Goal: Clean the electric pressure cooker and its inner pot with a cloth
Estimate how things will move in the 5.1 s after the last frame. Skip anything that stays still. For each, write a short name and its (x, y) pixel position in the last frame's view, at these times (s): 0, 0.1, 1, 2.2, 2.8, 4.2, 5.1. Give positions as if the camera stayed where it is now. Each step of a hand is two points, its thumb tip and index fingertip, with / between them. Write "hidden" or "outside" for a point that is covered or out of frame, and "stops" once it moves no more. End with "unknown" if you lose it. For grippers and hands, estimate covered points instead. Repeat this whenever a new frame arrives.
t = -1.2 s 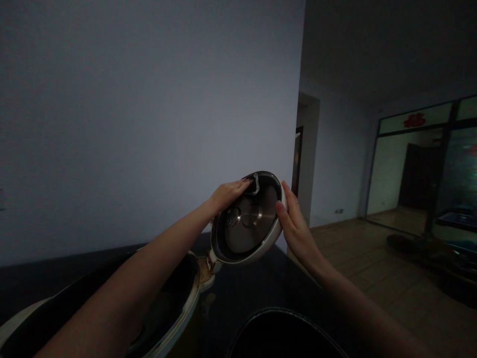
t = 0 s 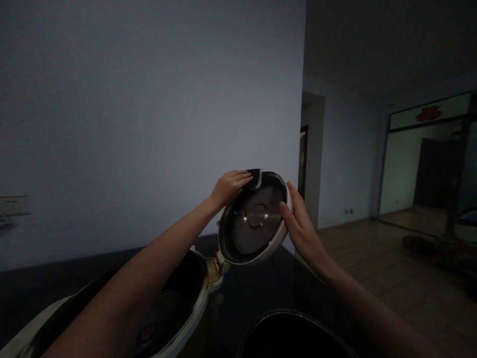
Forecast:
black and white cloth: (253, 179) (252, 187) (230, 225) hidden outside outside outside
electric pressure cooker with hinged lid: (142, 318) (142, 318) (142, 318) (142, 318) (142, 318) outside outside
left hand: (243, 184)/(252, 179) (245, 192)/(253, 188) (224, 236)/(225, 232) unknown

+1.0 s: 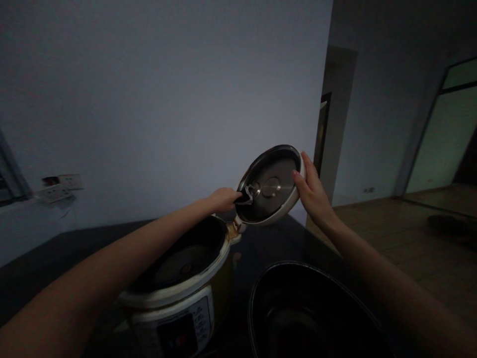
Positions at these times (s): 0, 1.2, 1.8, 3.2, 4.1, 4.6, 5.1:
black and white cloth: (245, 196) outside outside (217, 285) (208, 294) (203, 306) outside
electric pressure cooker with hinged lid: (179, 283) (179, 283) (179, 283) (165, 285) (154, 298) (146, 303) (142, 306)
left hand: (240, 206)/(241, 202) outside/(172, 326) outside (109, 251)/(137, 246) unknown

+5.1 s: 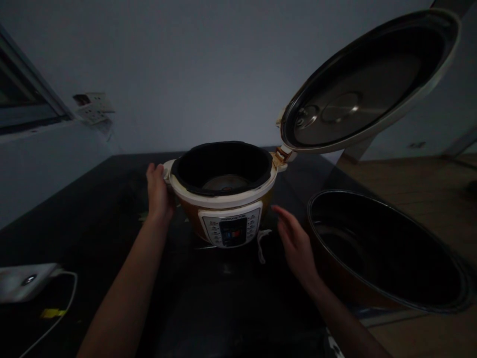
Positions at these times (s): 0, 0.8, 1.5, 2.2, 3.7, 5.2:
black and white cloth: (270, 249) (261, 254) (269, 191) (251, 201) (222, 247) (253, 239)
left hand: (161, 164)/(163, 160) (164, 162)/(168, 154) (167, 158)/(176, 156) (168, 157)/(178, 156) (175, 161)/(179, 156) (177, 165)/(179, 156)
right hand: (277, 224)/(272, 209) (273, 260)/(267, 254) (268, 213)/(264, 189) (245, 226)/(236, 211) (213, 261)/(202, 250) (256, 262)/(243, 257)

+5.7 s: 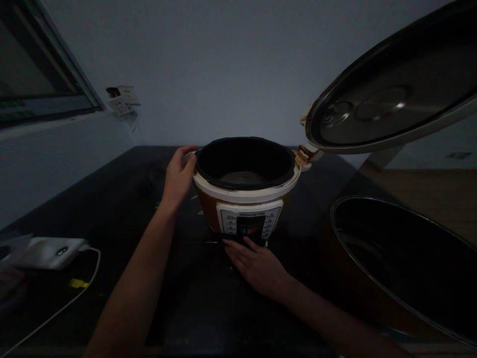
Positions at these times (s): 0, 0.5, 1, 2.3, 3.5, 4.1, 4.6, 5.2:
black and white cloth: (237, 241) (270, 240) (278, 228) (278, 216) (256, 230) (249, 243) (257, 229) (280, 208)
right hand: (237, 264)/(226, 251) (265, 264)/(251, 256) (284, 257)/(265, 242) (262, 237)/(284, 211) (252, 256)/(244, 235) (247, 265)/(231, 251) (255, 257)/(246, 234) (267, 228)/(287, 204)

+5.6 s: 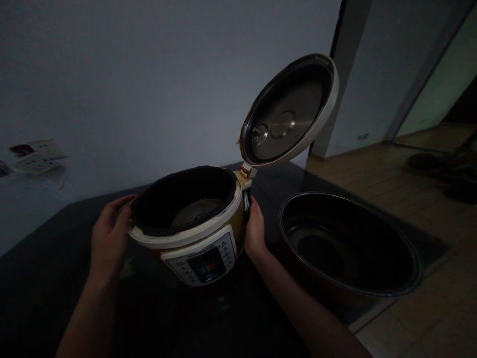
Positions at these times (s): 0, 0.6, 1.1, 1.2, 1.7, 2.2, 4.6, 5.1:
black and white cloth: (247, 205) (237, 223) (246, 207) (244, 218) (245, 217) (245, 209) hidden hidden
left hand: (132, 207)/(135, 197) (132, 208)/(136, 197) (132, 208)/(136, 197) (132, 208)/(136, 197) (132, 207)/(135, 197) (131, 207)/(135, 196) (147, 233)/(127, 226) unknown
right hand: (254, 202)/(246, 196) (241, 236)/(237, 217) (248, 210)/(246, 198) (244, 227)/(246, 211) (245, 223)/(246, 212) (245, 213)/(242, 205) unknown

